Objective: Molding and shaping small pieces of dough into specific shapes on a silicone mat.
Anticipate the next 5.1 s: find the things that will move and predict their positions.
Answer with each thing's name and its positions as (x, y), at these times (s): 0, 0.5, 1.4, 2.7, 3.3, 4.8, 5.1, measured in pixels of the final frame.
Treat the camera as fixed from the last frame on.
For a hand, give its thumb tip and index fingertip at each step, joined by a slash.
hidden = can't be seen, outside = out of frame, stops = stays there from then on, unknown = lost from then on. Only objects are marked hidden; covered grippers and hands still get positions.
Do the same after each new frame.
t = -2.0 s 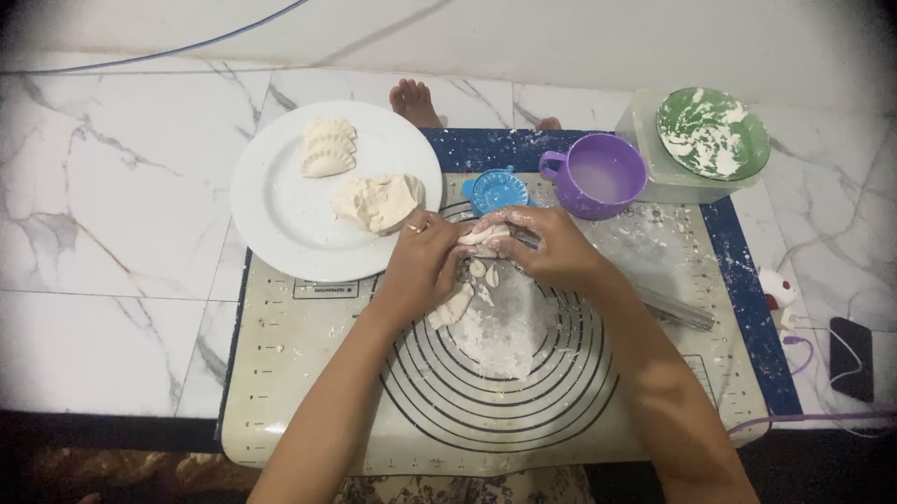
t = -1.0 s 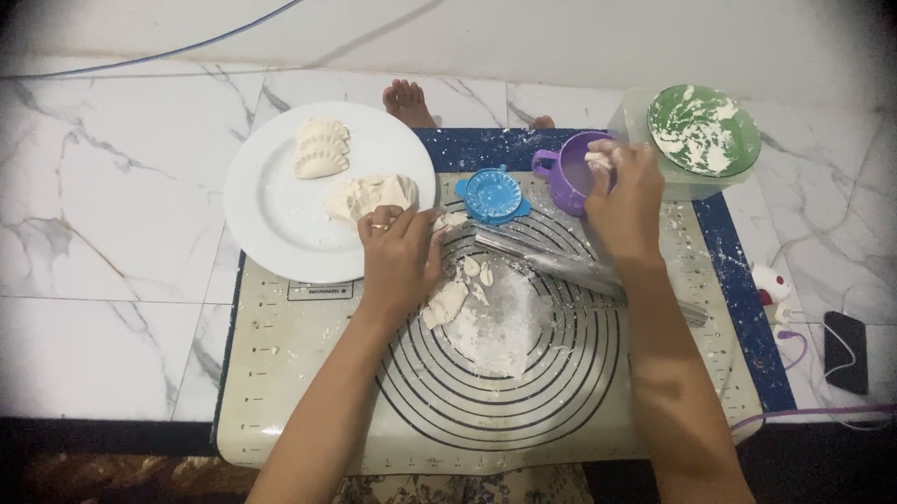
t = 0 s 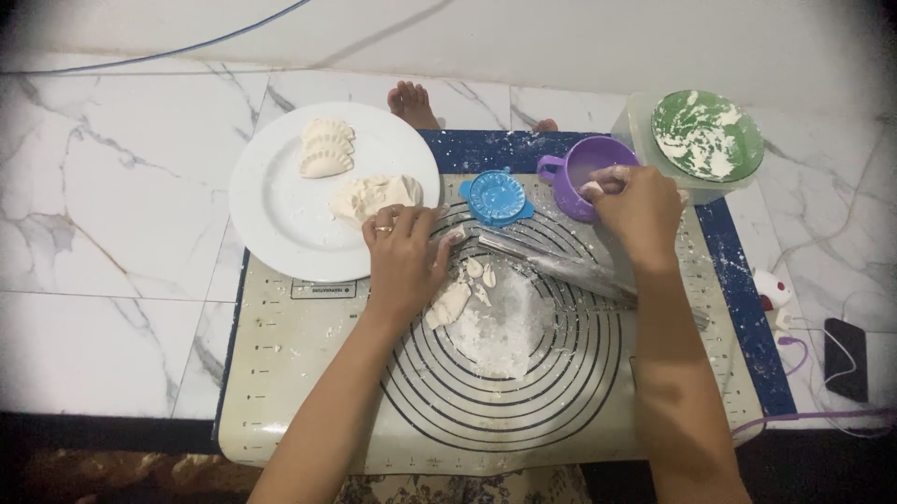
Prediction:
lump of white dough: (591, 188) (592, 196) (601, 198) (602, 152) (592, 156) (509, 202) (502, 209)
right hand: (592, 193)/(597, 178) (589, 199)/(594, 188) (597, 196)/(604, 205) (592, 160)/(606, 148) (585, 167)/(593, 139) (502, 210)/(500, 195) (494, 216)/(497, 208)

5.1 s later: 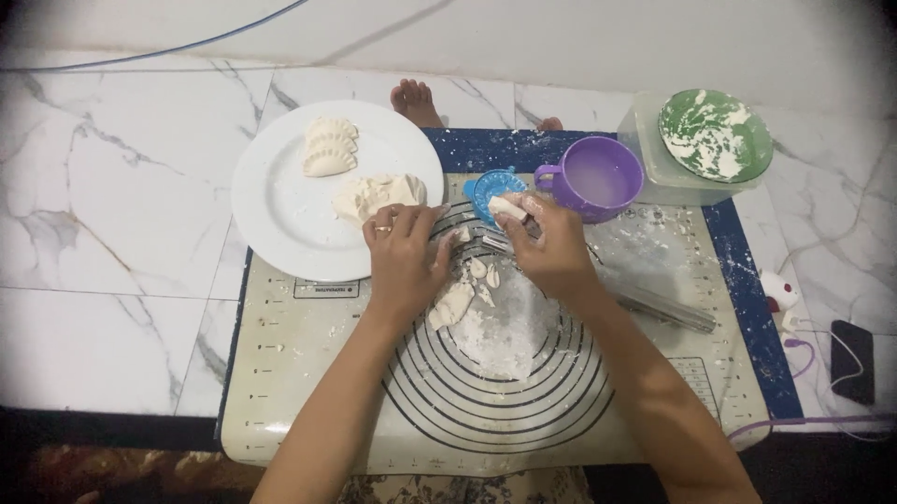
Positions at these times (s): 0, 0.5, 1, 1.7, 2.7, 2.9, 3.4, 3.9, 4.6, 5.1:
lump of white dough: (506, 209) (487, 255) (484, 268) (472, 273) (461, 268) (464, 263) (453, 287) (447, 298) (468, 277) (438, 293)
flat dough scrap: (451, 305) (451, 305) (451, 305) (451, 305) (451, 305) (451, 305) (451, 305) (436, 309) (436, 299) (431, 300)
left hand: (454, 232)/(443, 210) (453, 232)/(442, 210) (451, 234)/(442, 210) (452, 233)/(441, 210) (452, 228)/(443, 203) (450, 222)/(437, 202) (445, 221)/(435, 200) (446, 225)/(434, 203) (439, 221)/(434, 203) (421, 212)/(415, 191)
right hand: (498, 216)/(501, 208) (513, 252)/(484, 244) (480, 303)/(481, 260) (476, 274)/(477, 265) (465, 267)/(457, 263) (467, 261)/(463, 255) (450, 335)/(453, 283) (443, 305)/(447, 284) (461, 285)/(461, 271) (437, 313)/(434, 278)

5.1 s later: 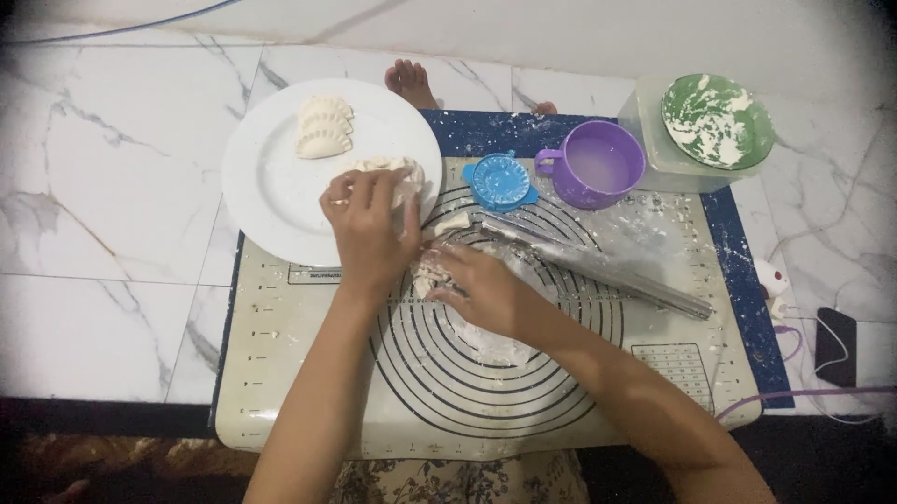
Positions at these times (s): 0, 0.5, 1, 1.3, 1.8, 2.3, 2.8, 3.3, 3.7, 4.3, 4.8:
lump of white dough: (432, 277) (452, 258) (474, 238) (478, 257) (470, 268) (457, 266) (462, 270) (460, 270) (464, 264) stops
left hand: (415, 194)/(409, 172) (433, 197)/(422, 177) (448, 208)/(434, 189) (457, 232)/(444, 211) (451, 288)/(446, 250) (444, 274)/(459, 239) (449, 282)/(447, 249) (439, 293)/(443, 254) (443, 272)/(446, 251) (448, 260)/(450, 248) (447, 262)/(447, 251)
right hand: (431, 297)/(428, 262) (419, 279)/(420, 274) (470, 244)/(460, 230) (486, 248)/(472, 246) (463, 281)/(477, 258) (470, 283)/(469, 272) (474, 299)/(472, 254) (466, 298)/(478, 270) (461, 286)/(470, 261) (473, 262)/(473, 261) (477, 259)/(470, 249)

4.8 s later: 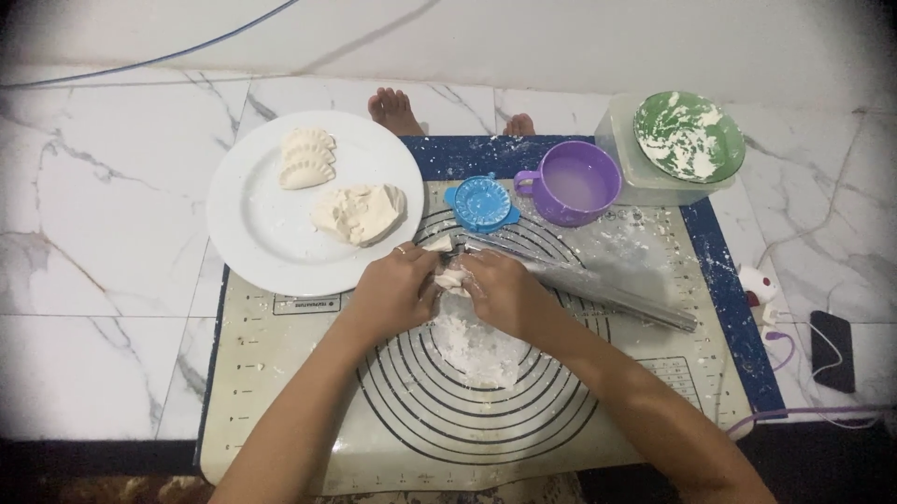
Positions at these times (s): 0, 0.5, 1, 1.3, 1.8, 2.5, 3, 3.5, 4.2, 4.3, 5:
lump of white dough: (451, 281) (447, 287) (451, 297) (447, 301) (450, 300) (453, 294) (447, 295) (447, 295) (447, 295) (452, 290) (444, 292)
small bit of dough: (439, 244) (439, 244) (439, 244) (439, 244) (439, 244) (439, 244) (439, 244) (436, 245) (447, 266) (438, 265) (427, 258)
left hand: (433, 284)/(434, 274) (435, 289)/(432, 277) (433, 313)/(429, 278) (432, 320)/(435, 279) (427, 303)/(429, 286) (431, 302)/(430, 290) (421, 257)/(419, 230) (423, 250)/(425, 234) (427, 257)/(425, 221) (425, 276)/(424, 258) (418, 326)/(428, 262)
right hand: (463, 280)/(456, 271) (461, 298)/(460, 283) (463, 321)/(467, 274) (460, 329)/(467, 282) (454, 321)/(464, 298) (468, 306)/(475, 279) (467, 246)/(468, 225) (450, 252)/(444, 235) (462, 282)/(457, 261) (449, 304)/(450, 275) (438, 316)/(444, 278)

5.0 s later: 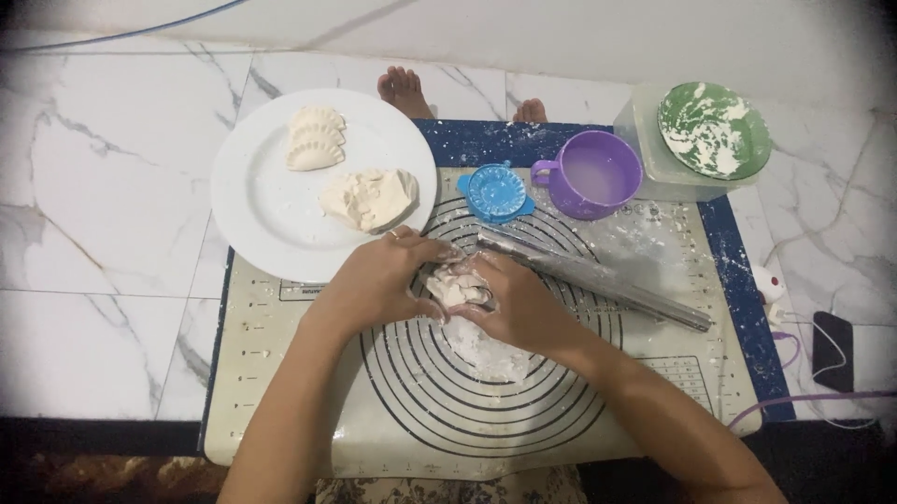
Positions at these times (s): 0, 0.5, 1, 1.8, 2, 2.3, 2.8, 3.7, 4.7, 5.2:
lump of white dough: (457, 287) (458, 288) (456, 280) (455, 281) (456, 280) (457, 293) (467, 278) (464, 297) (474, 290) (477, 288)
left hand: (431, 322)/(442, 256) (437, 312)/(440, 268) (444, 298)/(437, 273) (441, 291)/(440, 279) (440, 290)/(440, 275) (450, 311)/(444, 283) (441, 286)/(437, 274) (447, 316)/(447, 272) (452, 303)/(449, 272) (452, 296)/(448, 276)
right hand: (451, 312)/(457, 273) (453, 311)/(457, 271) (459, 298)/(456, 272) (461, 288)/(458, 276) (463, 285)/(460, 274) (471, 301)/(470, 289) (478, 286)/(476, 258) (476, 311)/(474, 280) (467, 306)/(472, 287) (470, 299)/(477, 290)

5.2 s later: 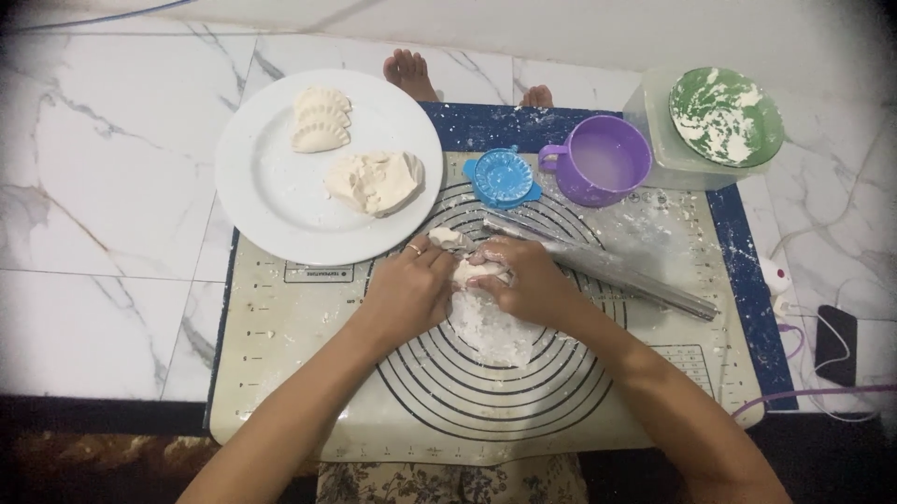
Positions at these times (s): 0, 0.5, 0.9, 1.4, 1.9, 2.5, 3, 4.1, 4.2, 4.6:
lump of white dough: (478, 273) (476, 269) (474, 291) (476, 274) (474, 278) (461, 264) (466, 265) (466, 264) (465, 262) (454, 261)
left hand: (453, 281)/(449, 260) (454, 277)/(451, 263) (466, 305)/(458, 282) (451, 285)/(449, 260) (454, 279)/(450, 258) (478, 293)/(440, 253) (471, 288)/(443, 257) (460, 281)/(439, 253) stops
right hand: (471, 283)/(478, 275) (473, 281)/(478, 273) (486, 293)/(485, 289) (499, 287)/(482, 271) (489, 309)/(466, 247) (464, 279)/(458, 243) (471, 276)/(468, 254) (483, 266)/(462, 252) (474, 276)/(458, 244) (449, 269)/(460, 255)

